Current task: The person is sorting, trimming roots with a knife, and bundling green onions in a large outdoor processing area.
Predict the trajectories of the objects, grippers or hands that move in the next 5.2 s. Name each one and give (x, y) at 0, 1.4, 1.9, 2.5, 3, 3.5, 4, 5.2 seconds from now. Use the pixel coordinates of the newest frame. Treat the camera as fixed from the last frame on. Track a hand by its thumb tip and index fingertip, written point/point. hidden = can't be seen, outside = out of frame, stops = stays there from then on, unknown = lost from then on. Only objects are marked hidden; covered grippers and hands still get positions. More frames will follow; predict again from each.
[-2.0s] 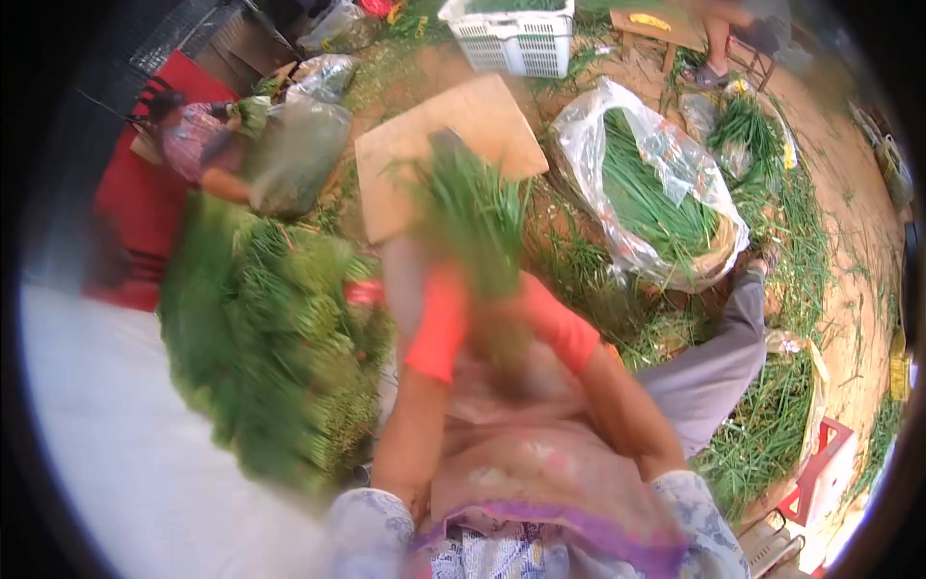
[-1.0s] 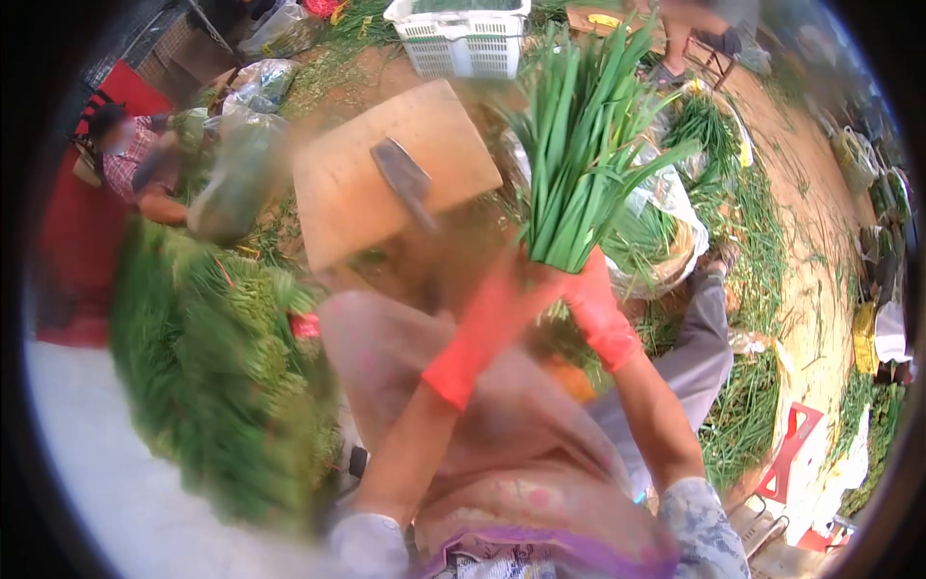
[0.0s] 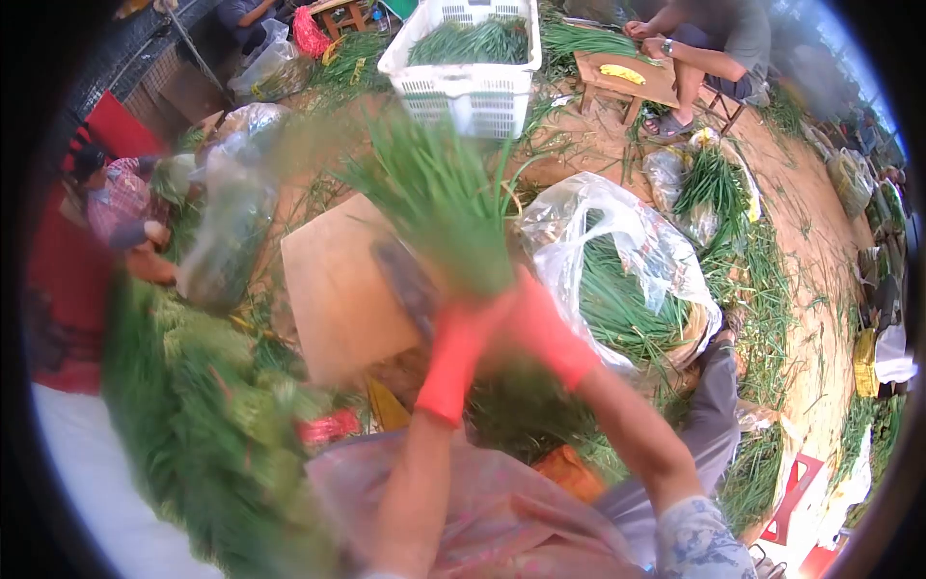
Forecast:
bunch of green onions: (449, 217) (530, 421) (525, 437) (523, 436) (522, 441) (525, 447) (526, 436) (509, 434)
left hand: (514, 297)/(493, 275) (554, 514)/(550, 497) (532, 530)/(538, 493) (527, 533)/(531, 505) (513, 529)/(524, 507) (525, 537)/(532, 509) (531, 529)/(534, 507) (519, 489)/(529, 478)
right hand: (487, 311)/(502, 271) (561, 484)/(571, 446) (581, 464)/(574, 457) (717, 409)/(707, 405) (642, 483)/(638, 451) (588, 459)/(580, 444) (623, 446)/(608, 430) (696, 497)/(674, 495)

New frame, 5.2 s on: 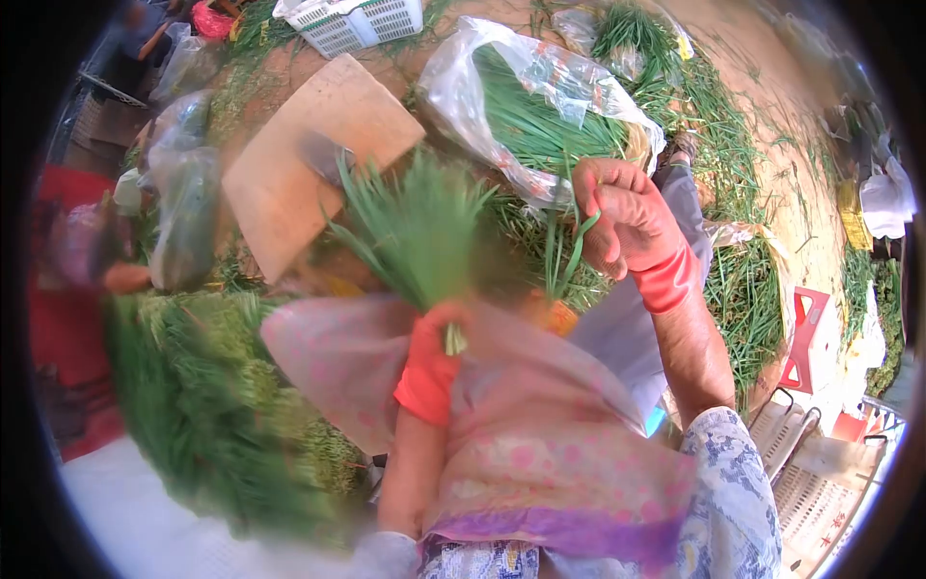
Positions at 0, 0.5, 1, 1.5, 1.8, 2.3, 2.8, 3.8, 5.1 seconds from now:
bunch of green onions: (427, 243) (456, 233) (420, 234) (441, 241) (445, 233) (470, 237) (457, 244) (441, 228) (450, 236)
left hand: (456, 304)/(467, 294) (485, 303)/(490, 286) (444, 301)/(456, 272) (472, 320)/(487, 305) (475, 313)/(485, 304) (496, 332)/(500, 322) (461, 331)/(481, 322) (464, 320)/(475, 300) (461, 300)/(486, 293)
right hand: (608, 193)/(584, 207) (563, 181)/(556, 192) (524, 210)/(508, 215) (518, 191)/(504, 191) (518, 225)/(508, 230) (494, 253)/(493, 247) (510, 332)/(505, 336) (591, 273)/(580, 241) (548, 318)/(538, 314)

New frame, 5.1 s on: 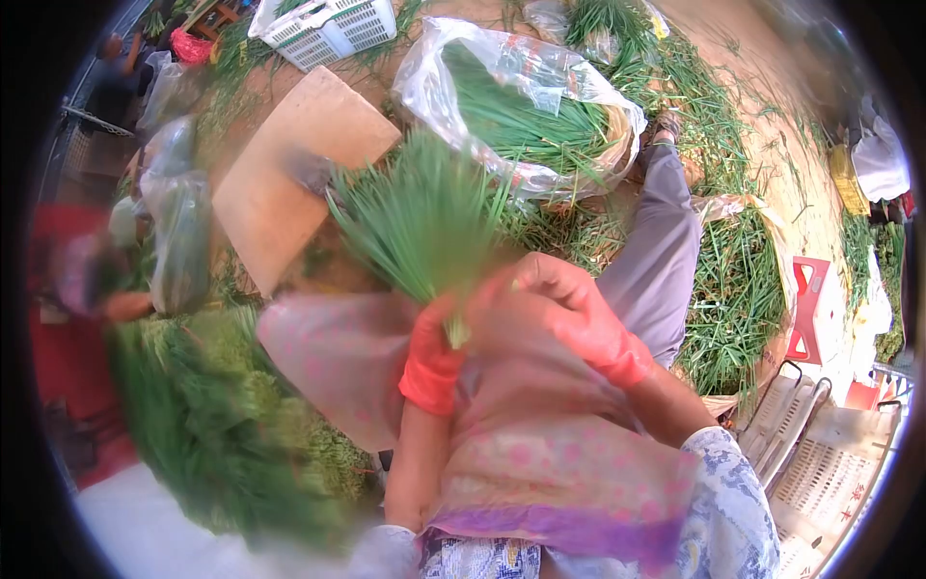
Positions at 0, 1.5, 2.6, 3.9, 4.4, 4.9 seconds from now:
bunch of green onions: (427, 232) (435, 232) (447, 224) (436, 218) (434, 227) (441, 222)
left hand: (443, 294)/(469, 285) (474, 304)/(475, 287) (478, 324)/(483, 302) (466, 342)/(471, 311) (462, 345)/(463, 310) (459, 366)/(464, 332)
right hand: (519, 301)/(509, 298) (531, 258)/(527, 257) (517, 144)/(506, 152) (509, 155)/(510, 152) (555, 113)/(547, 114) (579, 88)/(555, 72)

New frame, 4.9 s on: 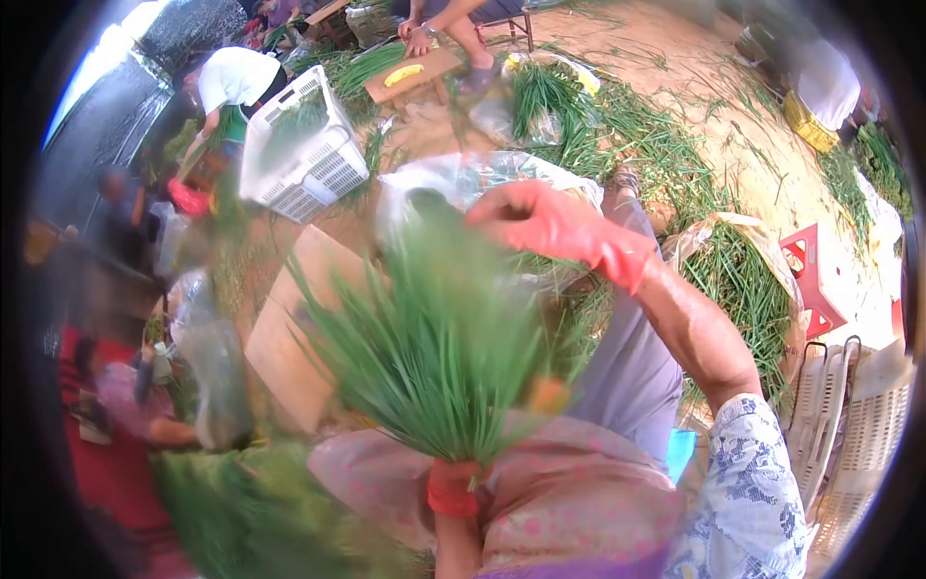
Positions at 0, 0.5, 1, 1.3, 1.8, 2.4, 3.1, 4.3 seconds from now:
left hand: (478, 466)/(479, 437) (481, 467)/(479, 435) (485, 455)/(483, 420) (484, 457)/(483, 419) (483, 460)/(478, 419) (481, 457)/(482, 429) stops
right hand: (484, 241)/(469, 227) (454, 283)/(457, 269) (543, 261)/(507, 220) (517, 290)/(487, 256) (512, 232)/(514, 248) (489, 327)/(498, 318) (464, 333)/(472, 333) (566, 339)/(550, 325)

